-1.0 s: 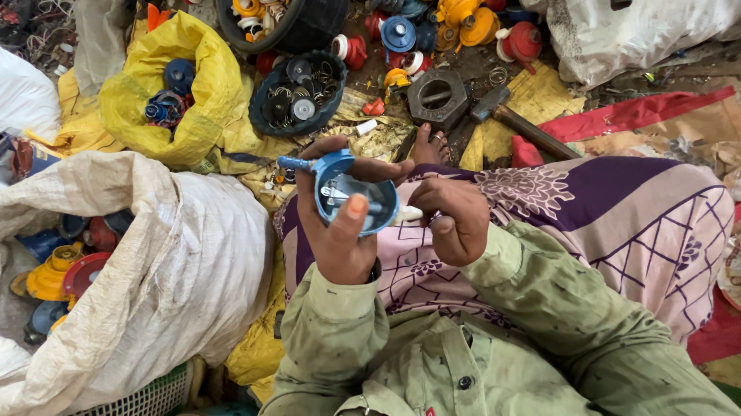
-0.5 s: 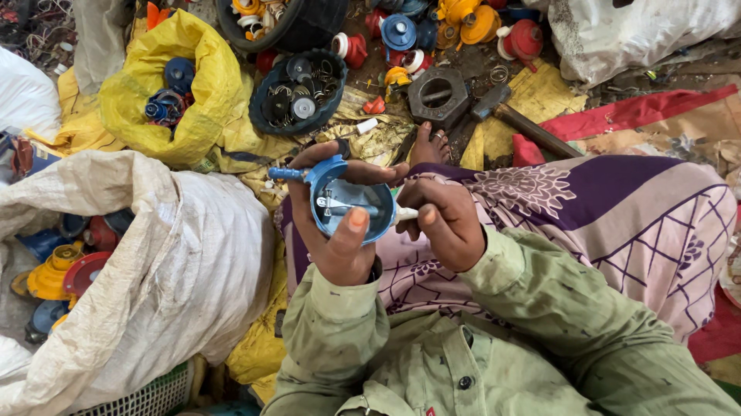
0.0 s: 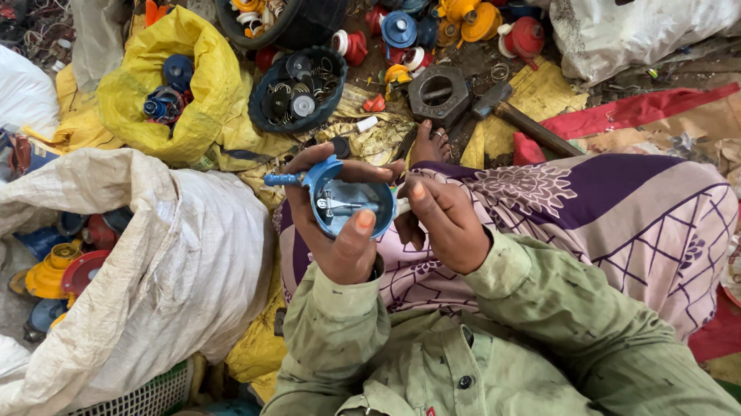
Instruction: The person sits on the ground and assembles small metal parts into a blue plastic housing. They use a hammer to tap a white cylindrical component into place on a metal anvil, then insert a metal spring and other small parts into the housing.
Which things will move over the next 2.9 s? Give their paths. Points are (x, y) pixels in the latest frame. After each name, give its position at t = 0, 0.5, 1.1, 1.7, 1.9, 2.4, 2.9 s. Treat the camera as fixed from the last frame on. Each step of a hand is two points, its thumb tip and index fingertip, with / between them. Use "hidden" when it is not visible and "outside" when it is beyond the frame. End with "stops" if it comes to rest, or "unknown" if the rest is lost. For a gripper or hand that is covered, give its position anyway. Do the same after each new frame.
blue plastic housing: (348, 200) (362, 213) (337, 193) (347, 196) (350, 197) (344, 199) (350, 196)
white cylindrical component: (403, 206) (408, 218) (386, 207) (393, 217) (396, 218) (386, 219) (393, 218)
left hand: (367, 211)/(325, 148) (383, 226)/(336, 153) (338, 188)/(318, 140) (342, 190)/(336, 144) (351, 196)/(336, 143) (337, 194)/(332, 143) (364, 186)/(341, 146)
right hand: (419, 187)/(400, 208) (408, 189)/(417, 230) (407, 199)/(414, 191) (389, 231)/(403, 206) (393, 227)/(408, 210) (404, 208)/(400, 243) (389, 235)/(393, 216)

